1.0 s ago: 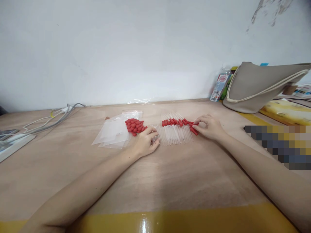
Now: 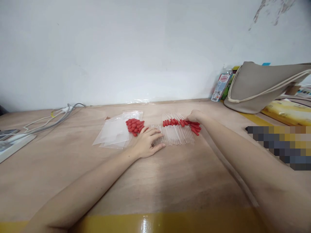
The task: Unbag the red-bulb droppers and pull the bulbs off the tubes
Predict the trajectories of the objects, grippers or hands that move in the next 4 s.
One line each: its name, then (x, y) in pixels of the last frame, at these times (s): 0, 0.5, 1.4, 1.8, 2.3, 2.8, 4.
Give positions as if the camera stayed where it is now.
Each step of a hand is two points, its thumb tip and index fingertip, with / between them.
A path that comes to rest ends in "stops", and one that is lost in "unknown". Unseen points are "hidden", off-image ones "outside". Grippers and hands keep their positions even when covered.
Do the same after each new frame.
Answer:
red rubber bulb: (187, 122) (181, 129) (172, 146) (173, 148) (196, 112) (194, 122) hidden
clear dropper tube: (181, 116) (169, 128) (165, 145) (166, 147) (155, 124) hidden hidden
left hand: (165, 146)/(165, 136) (159, 138)/(163, 127) (163, 147)/(166, 145) (160, 148)/(163, 147) (151, 131)/(156, 124) (161, 138)/(161, 134) (161, 139)/(161, 136)
right hand: (183, 119)/(188, 119) (179, 129)/(177, 126) (173, 147)/(169, 146) (178, 149)/(172, 148) (195, 115)/(195, 112) (195, 121)/(197, 122) (183, 121)/(187, 122)

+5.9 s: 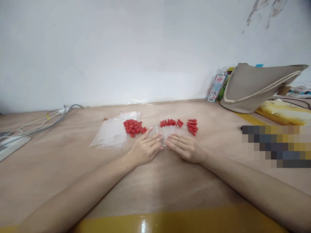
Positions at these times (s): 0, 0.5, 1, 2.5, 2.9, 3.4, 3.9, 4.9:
red rubber bulb: (168, 146) (170, 145) (194, 112) hidden hidden hidden hidden hidden
clear dropper tube: (164, 146) (163, 146) (150, 127) hidden hidden hidden hidden hidden
red rubber bulb: (180, 122) (180, 122) (180, 122) (180, 121) (172, 141) (169, 143) (168, 149) (172, 148)
clear dropper tube: hidden hidden hidden (175, 116) (164, 141) (164, 143) (165, 149) (165, 149)
left hand: (161, 147)/(163, 146) (159, 148)/(161, 147) (147, 130)/(152, 126) (158, 144)/(160, 133) (159, 141)/(166, 135) (162, 143)/(165, 141) (163, 149)/(165, 149) (159, 150)/(162, 150)
right hand: (174, 148)/(166, 145) (178, 147)/(168, 144) (194, 115)/(194, 112) (179, 118)/(182, 121) (173, 141)/(173, 141) (170, 144)/(166, 141) (172, 150)/(165, 148) (181, 151)/(171, 148)

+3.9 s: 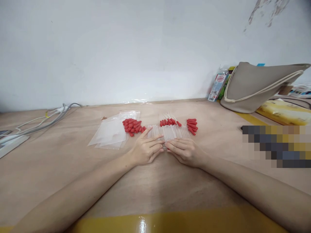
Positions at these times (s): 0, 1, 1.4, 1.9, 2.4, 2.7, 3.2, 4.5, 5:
red rubber bulb: (167, 149) (171, 148) (192, 117) (193, 121) (191, 121) hidden hidden hidden hidden
clear dropper tube: (164, 149) (164, 149) (154, 124) (159, 129) hidden hidden hidden hidden hidden
red rubber bulb: (179, 124) (179, 124) (179, 124) (179, 124) (179, 124) (179, 124) (179, 122) (170, 147) (172, 147)
clear dropper tube: hidden hidden hidden hidden hidden hidden (174, 117) (164, 146) (164, 147)
left hand: (162, 149)/(165, 148) (158, 149)/(161, 149) (150, 132)/(155, 125) (160, 133)/(163, 135) (164, 144)/(164, 133) (162, 147)/(163, 133) (162, 144)/(163, 134) (161, 147)/(162, 147) (159, 147)/(161, 148)
right hand: (171, 150)/(164, 147) (180, 151)/(171, 147) (192, 120)/(188, 117) (193, 121)/(193, 122) (192, 122)/(192, 122) (182, 120)/(184, 123) (178, 119)/(181, 121) (171, 147)/(168, 145) (176, 147)/(171, 147)

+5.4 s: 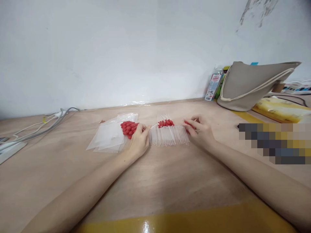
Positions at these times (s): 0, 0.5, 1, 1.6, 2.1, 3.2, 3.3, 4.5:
red rubber bulb: (188, 122) (198, 117) (192, 120) hidden hidden hidden hidden hidden
red rubber bulb: hidden hidden (172, 123) (172, 123) (172, 122) (166, 145) (167, 145) (187, 119)
clear dropper tube: hidden hidden hidden hidden (168, 117) (161, 144) (162, 145) (153, 130)
left hand: (148, 133)/(153, 127) (155, 134)/(159, 134) (161, 144)/(161, 137) (155, 145)/(157, 141) (155, 145)/(158, 143) (159, 145)/(160, 143) (159, 145)/(160, 144) (148, 139)/(155, 132)
right hand: (186, 125)/(184, 120) (193, 117)/(193, 117) (192, 119)/(193, 118) (189, 117)/(189, 118) (171, 119)/(174, 124) (166, 146)/(166, 142) (166, 146)/(167, 144) (186, 125)/(182, 121)

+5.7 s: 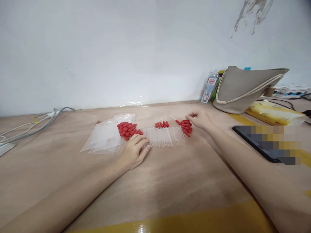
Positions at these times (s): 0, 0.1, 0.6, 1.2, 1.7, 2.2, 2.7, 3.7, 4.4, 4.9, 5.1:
red rubber bulb: (178, 122) (178, 122) (179, 122) (172, 141) (166, 150) (167, 153) (170, 153) (190, 112) (190, 117) hidden hidden
clear dropper tube: (173, 118) (173, 118) (172, 118) (163, 140) (163, 149) (162, 151) (163, 152) (147, 133) hidden hidden hidden
left hand: (150, 146)/(152, 143) (150, 146)/(152, 143) (151, 146)/(153, 144) (153, 147)/(158, 138) (158, 149)/(161, 148) (158, 152)/(159, 151) (156, 153)/(158, 153) (148, 141)/(148, 135) stops
right hand: (187, 117)/(187, 118) (184, 118)/(185, 119) (177, 122)/(179, 120) (171, 142)/(170, 141) (165, 151)/(166, 150) (167, 153)/(166, 149) (172, 153)/(168, 152) (190, 113)/(191, 114) (189, 113)/(188, 117) (165, 121)/(170, 123) (165, 123)/(169, 124)

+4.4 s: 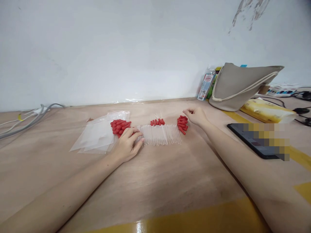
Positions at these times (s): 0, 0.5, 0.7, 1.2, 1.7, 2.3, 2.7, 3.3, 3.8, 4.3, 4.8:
red rubber bulb: (160, 122) (160, 122) (160, 122) (158, 124) (162, 142) (156, 148) (161, 148) (188, 109) (183, 116) hidden hidden
clear dropper tube: hidden hidden (157, 116) (148, 124) (154, 143) (153, 147) (155, 147) (142, 131) (141, 136) hidden hidden
left hand: (142, 140)/(144, 135) (142, 140)/(144, 135) (143, 140)/(144, 135) (142, 138)/(145, 127) (152, 144)/(153, 142) (152, 146)/(150, 147) (149, 146)/(149, 146) (139, 135)/(144, 130) (147, 141)/(147, 137) (146, 140)/(147, 137) (147, 141)/(147, 131)
right hand: (185, 111)/(184, 114) (161, 119)/(165, 121) (160, 121)/(165, 121) (162, 126)/(165, 126) (162, 146)/(163, 140) (160, 150)/(157, 147) (165, 149)/(160, 148) (188, 111)/(188, 107) (182, 116)/(183, 117) (179, 112)/(178, 113) (172, 118)/(176, 117)

